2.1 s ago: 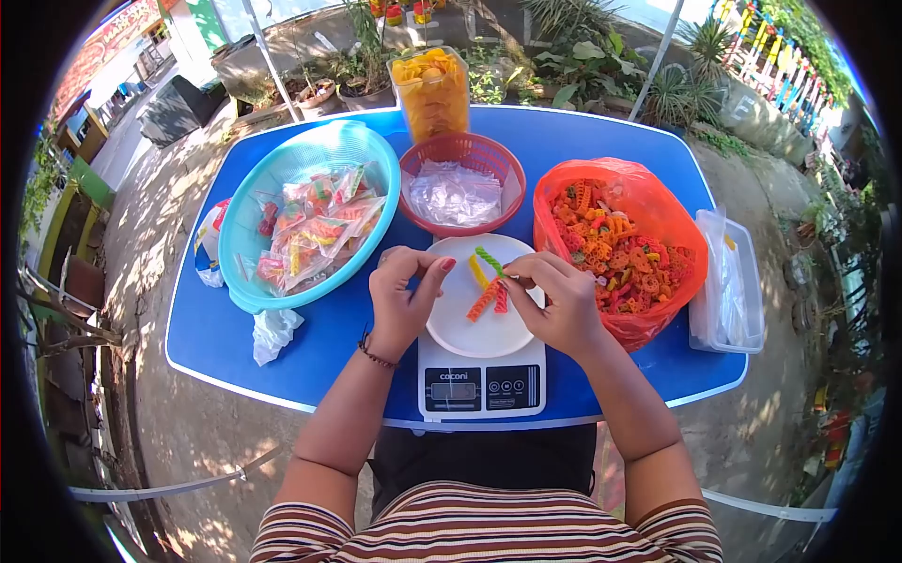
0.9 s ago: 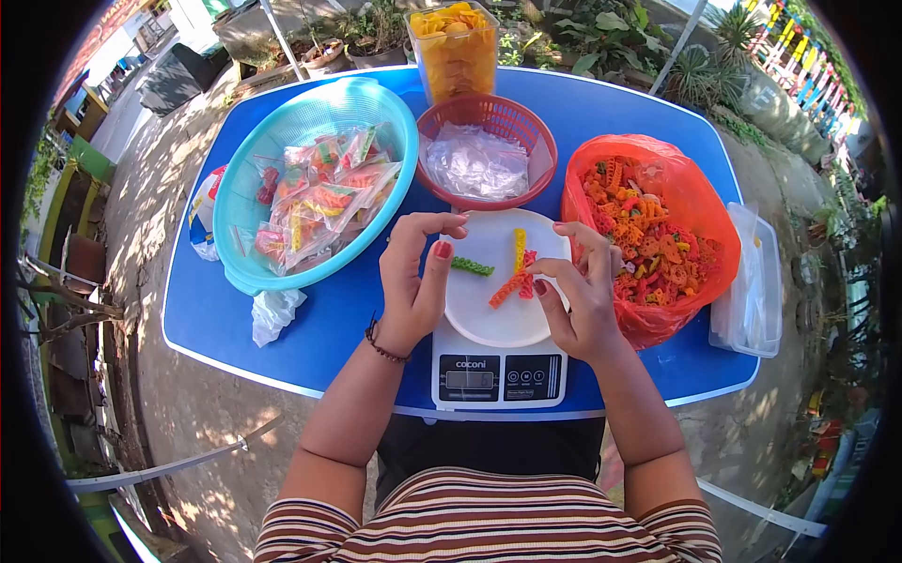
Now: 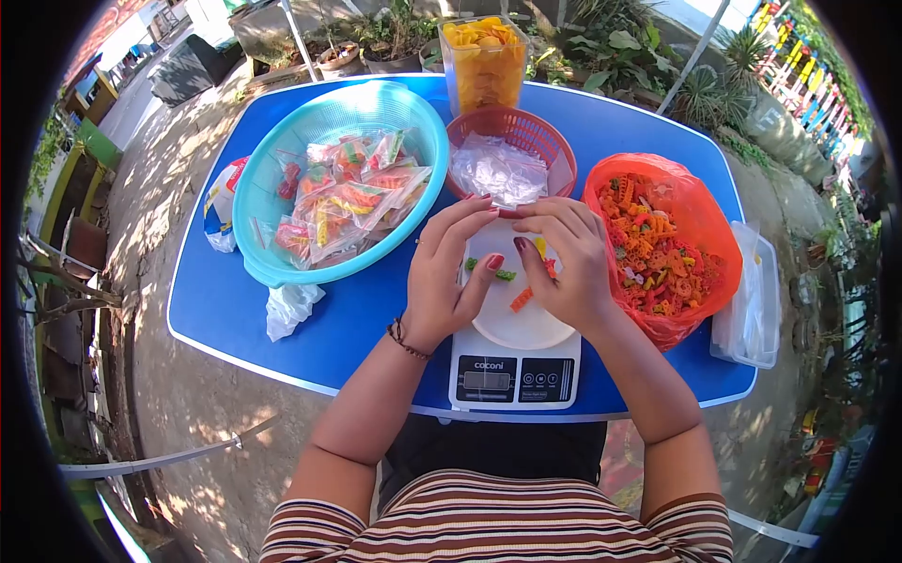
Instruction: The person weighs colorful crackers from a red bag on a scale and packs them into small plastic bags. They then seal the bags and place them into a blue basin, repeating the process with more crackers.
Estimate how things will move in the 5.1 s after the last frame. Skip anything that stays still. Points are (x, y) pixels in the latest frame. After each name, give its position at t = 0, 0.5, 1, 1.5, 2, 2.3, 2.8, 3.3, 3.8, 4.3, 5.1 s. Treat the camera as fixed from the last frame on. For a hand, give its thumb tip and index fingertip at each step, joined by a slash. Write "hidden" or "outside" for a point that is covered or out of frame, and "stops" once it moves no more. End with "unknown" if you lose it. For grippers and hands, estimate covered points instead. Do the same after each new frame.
green twisted cracker: (495, 272) (495, 272) (495, 272) (495, 272) (539, 268) (574, 263) (553, 277) (534, 287) (516, 296) (487, 272) hidden
orange lattice cracker: (524, 297) (524, 297) (524, 297) (524, 297) (524, 297) (524, 297) hidden hidden hidden (512, 303) (553, 279)
small clear zip bag: hidden (499, 193) (501, 241) (470, 246) (487, 256) (491, 276) (509, 284) (503, 283) (508, 283) (483, 250) (506, 285)
left hand: (496, 256)/(491, 214) (492, 254)/(478, 200) (484, 242)/(491, 230) (467, 238)/(465, 223) (495, 258)/(494, 244) (511, 287)/(505, 265) (525, 298)/(527, 279) (520, 293)/(522, 276) (513, 281)/(520, 273) (475, 242)/(484, 232) (520, 303)/(524, 269)
right hand: (527, 248)/(523, 228) (491, 211)/(489, 185) (526, 315)/(506, 299) (521, 306)/(514, 296) (546, 284)/(561, 277) (586, 274)/(611, 258) (552, 290)/(563, 274) (535, 308)/(538, 294) (537, 295)/(538, 284) (532, 307)/(514, 292) (561, 288)/(574, 276)

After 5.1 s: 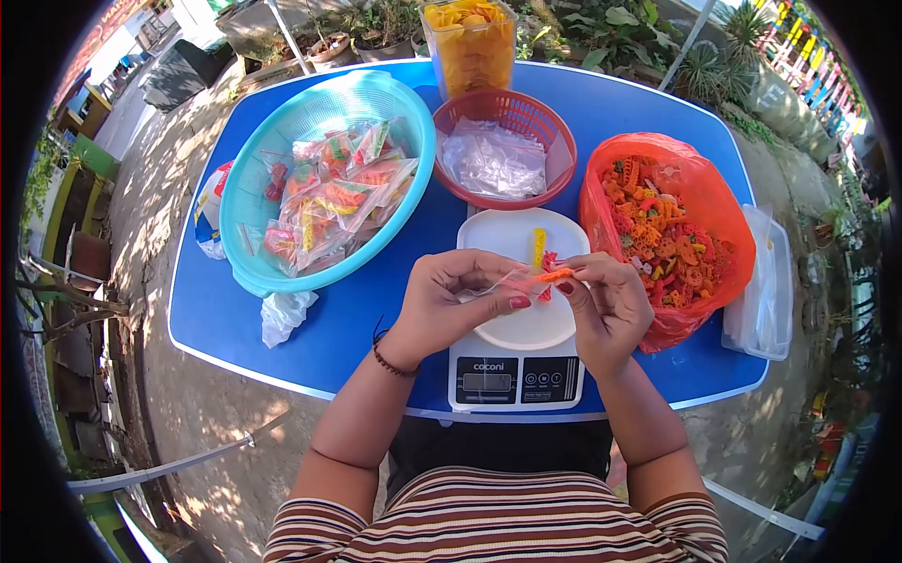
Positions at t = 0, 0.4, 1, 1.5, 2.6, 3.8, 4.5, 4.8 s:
green twisted cracker: hidden hidden (487, 286) (490, 304) (496, 305) (496, 291) stops
orange lattice cracker: (552, 276) (522, 278) (476, 281) hidden hidden (486, 286) (487, 290) (489, 293)
yellow twisted cracker: (538, 246) (538, 246) (534, 260) (550, 259) (539, 268) (475, 280) hidden hidden
red lattice cracker: (547, 281) (547, 281) (547, 281) (547, 281) (547, 281) (559, 276) (542, 319) (534, 295)
small clear zip bag: (502, 284) (502, 287) (486, 264) (492, 282) (500, 287) (489, 267) (494, 275) (495, 278)
left hand: (517, 303)/(521, 266) (518, 303)/(525, 272) (480, 255)/(491, 229) (501, 278)/(504, 247) (500, 274)/(512, 255) (475, 241)/(498, 231) (491, 258)/(501, 238) (493, 264)/(500, 244)
right hand: (561, 286)/(575, 273) (537, 302)/(533, 285) (542, 275)/(549, 249) (581, 257)/(576, 238) (567, 271)/(572, 258) (549, 280)/(543, 257) (538, 326)/(528, 311) (541, 297)/(530, 284)

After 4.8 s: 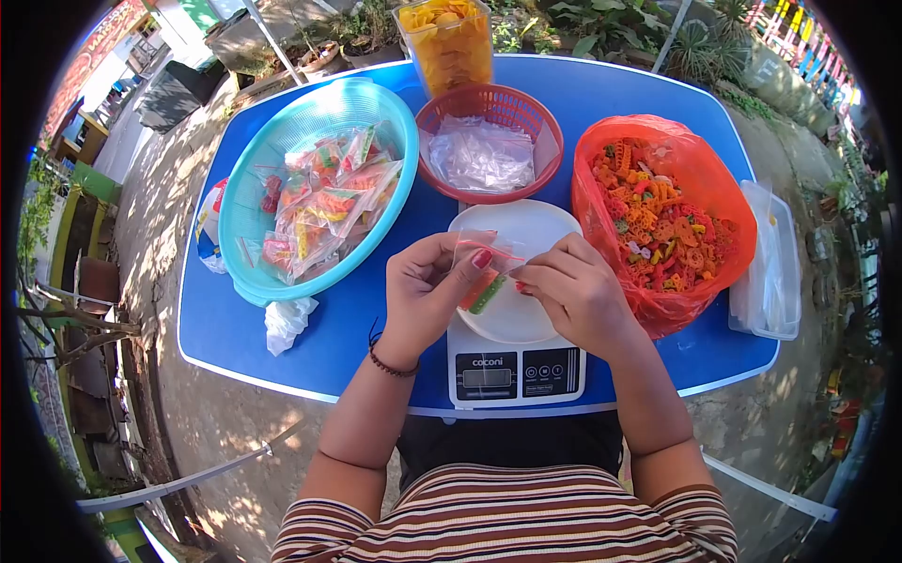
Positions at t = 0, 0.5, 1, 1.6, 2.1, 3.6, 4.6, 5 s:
green twisted cracker: (488, 293) (492, 298) (496, 304) (500, 316) (496, 306) hidden (540, 277) (495, 245)
orange lattice cracker: (478, 289) (487, 291) (497, 294) (495, 296) (493, 298) hidden (530, 266) (482, 237)
yellow twisted cracker: hidden hidden hidden hidden hidden hidden (521, 257) (470, 230)
red lattice cracker: (523, 287) (535, 259) (531, 262) hidden hidden hidden (514, 243) (459, 226)
small clear zip bag: (483, 273) (495, 282) (498, 287) (506, 291) (501, 285) (499, 298) (541, 245) (501, 213)
left hand: (480, 259)/(487, 238) (503, 288)/(504, 252) (492, 271)/(509, 247) (505, 279)/(521, 262) (486, 269)/(506, 258) (514, 289)/(516, 291) (491, 263)/(486, 234) (450, 256)/(446, 231)
right hand: (534, 289)/(521, 277) (567, 267)/(573, 251) (557, 267)/(568, 256) (529, 295)/(527, 281) (529, 291)/(536, 279) (533, 306)/(537, 300) (564, 255)/(583, 212) (517, 251)/(514, 229)

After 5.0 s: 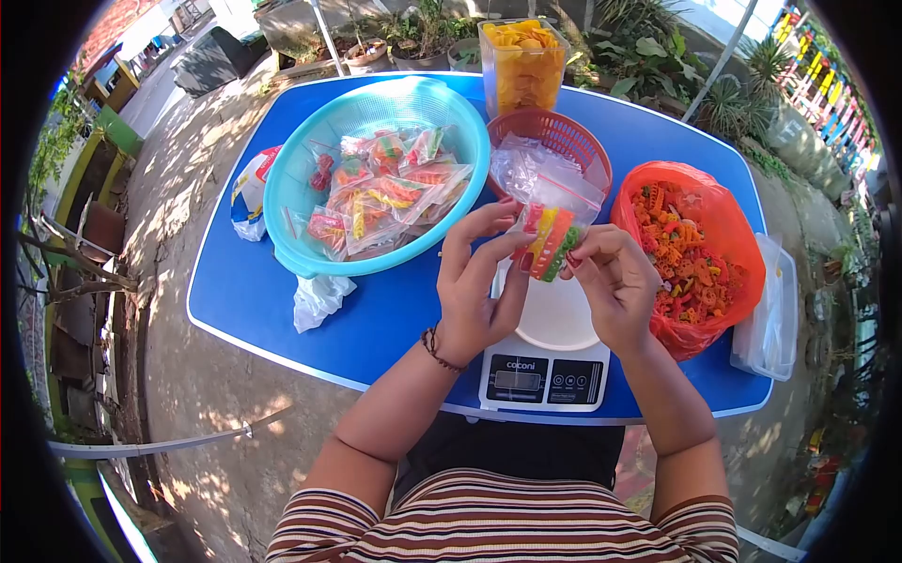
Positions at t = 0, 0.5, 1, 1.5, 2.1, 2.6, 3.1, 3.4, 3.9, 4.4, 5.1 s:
small clear zip bag: (552, 229) (420, 161) stops
orange lattice cracker: hidden hidden hidden hidden hidden (695, 246) (595, 276) (593, 261) stops
red lattice cracker: hidden hidden hidden hidden hidden (724, 247) (634, 284) (637, 313) stops
left hand: (519, 257)/(524, 233) (506, 253)/(470, 191) (561, 297)/(557, 239) (635, 334)/(665, 304) (691, 283)/(689, 252) (706, 252)/(708, 240) (598, 305)/(599, 282) (609, 303)/(610, 277) (680, 293)/(684, 275) (655, 226)/(657, 215) (697, 211)/(688, 210)
right hand: (577, 262)/(578, 242) (472, 218)/(455, 176) (600, 298)/(595, 283) (710, 266)/(712, 250) (710, 268)/(711, 252) (726, 264)/(733, 257) (648, 312)/(654, 300) (649, 315)/(653, 296) (720, 263)/(731, 247) (683, 285)/(685, 262) (711, 267)/(716, 246)

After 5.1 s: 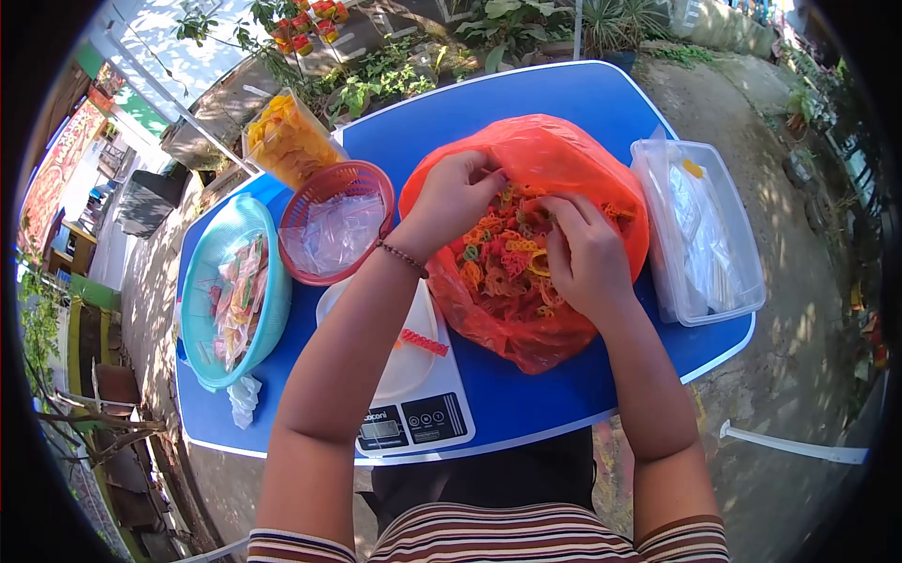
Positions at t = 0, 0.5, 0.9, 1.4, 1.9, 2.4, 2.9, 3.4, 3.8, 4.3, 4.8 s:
red lattice cracker: (424, 342) (424, 342) (424, 342) (424, 342) (424, 342) (424, 342) (409, 342) (395, 342) (393, 317) stops
yellow lattice cracker: hidden hidden hidden hidden hidden (517, 243) (388, 324) (350, 328) stops
left hand: (507, 174)/(505, 176) (542, 238)/(542, 229) (562, 299)/(568, 247) (503, 247)/(494, 224) (497, 231)/(490, 195) (513, 240)/(515, 227) (394, 316)/(393, 301) (377, 329)/(373, 310) (389, 333)/(379, 322) (407, 329)/(392, 309) (554, 387)/(542, 338)
right hand: (551, 232)/(545, 203) (616, 206)/(613, 163) (596, 220)/(593, 190) (586, 229)/(577, 211) (576, 230)/(558, 220) (536, 250)/(537, 245) (443, 367)/(431, 353) (447, 364)/(423, 351) (441, 372)/(424, 362) (467, 319)/(453, 304) (551, 241)/(540, 215)

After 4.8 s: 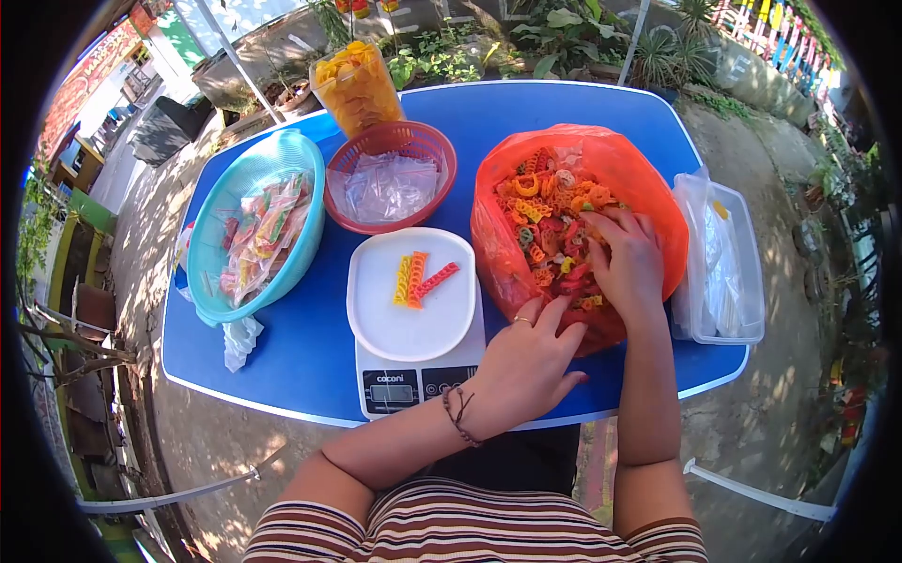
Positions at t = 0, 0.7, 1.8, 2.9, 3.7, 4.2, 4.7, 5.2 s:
short yellow cracker: hidden hidden hidden hidden (608, 218) (613, 202) (580, 207) (424, 271)
left hand: (577, 374)/(576, 326) (567, 370)/(566, 322) (593, 220)/(609, 211) (604, 206)/(615, 194) (574, 205)/(588, 200) (576, 206)/(575, 191) (498, 255)/(510, 234) (370, 262)/(375, 239)
right hand: (594, 242)/(589, 217) (560, 253)/(557, 226) (615, 232)/(625, 196) (639, 217)/(645, 191) (621, 232)/(623, 211) (636, 215)/(635, 203) (598, 231)/(600, 226) (450, 295)/(449, 290)

